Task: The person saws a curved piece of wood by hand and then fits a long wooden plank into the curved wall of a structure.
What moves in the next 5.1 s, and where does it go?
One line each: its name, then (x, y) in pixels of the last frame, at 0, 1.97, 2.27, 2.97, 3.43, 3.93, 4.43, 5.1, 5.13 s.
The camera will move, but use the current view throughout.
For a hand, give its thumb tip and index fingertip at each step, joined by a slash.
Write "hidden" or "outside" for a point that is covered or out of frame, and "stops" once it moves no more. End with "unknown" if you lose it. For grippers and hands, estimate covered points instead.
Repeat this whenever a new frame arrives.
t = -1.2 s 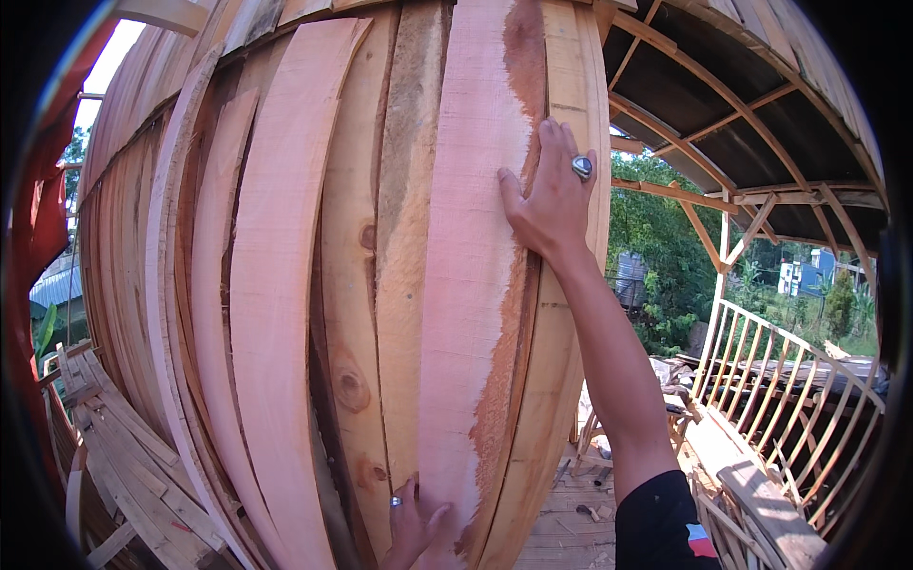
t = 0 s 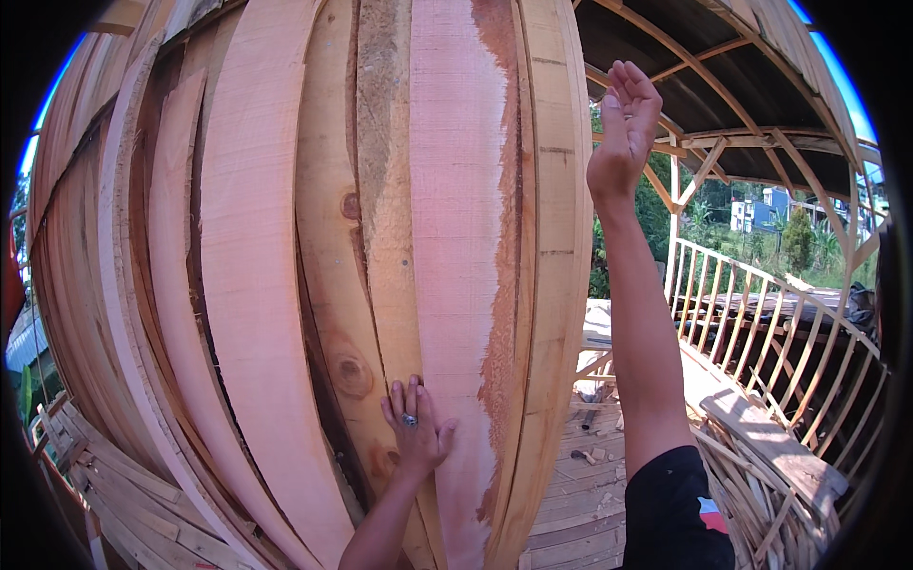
long pink plank with a rough brown bark edge: (459, 306) (460, 439) (424, 422) (415, 429) (416, 430) (408, 435) (391, 446) stops
left hand: (452, 419)/(418, 387) (444, 418)/(408, 384) (425, 491)/(401, 468) (444, 520)/(430, 522) stops

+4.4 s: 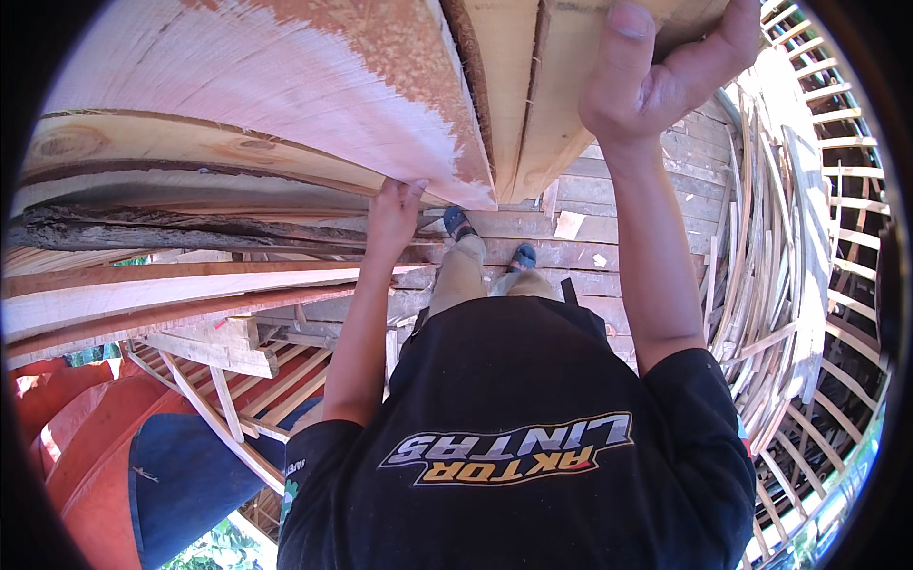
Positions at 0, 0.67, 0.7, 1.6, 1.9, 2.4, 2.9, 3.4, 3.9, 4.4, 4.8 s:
long pink plank with a rough brown bark edge: (314, 83) (308, 91) (308, 89) (321, 78) (299, 62) outside outside hidden hidden hidden hidden
left hand: (422, 181)/(408, 180) (422, 179)/(408, 180) (421, 179)/(408, 180) (428, 179)/(414, 175) (439, 177)/(414, 177) (457, 166)/(420, 162) (473, 225)/(451, 208) (414, 210)/(363, 161) unknown

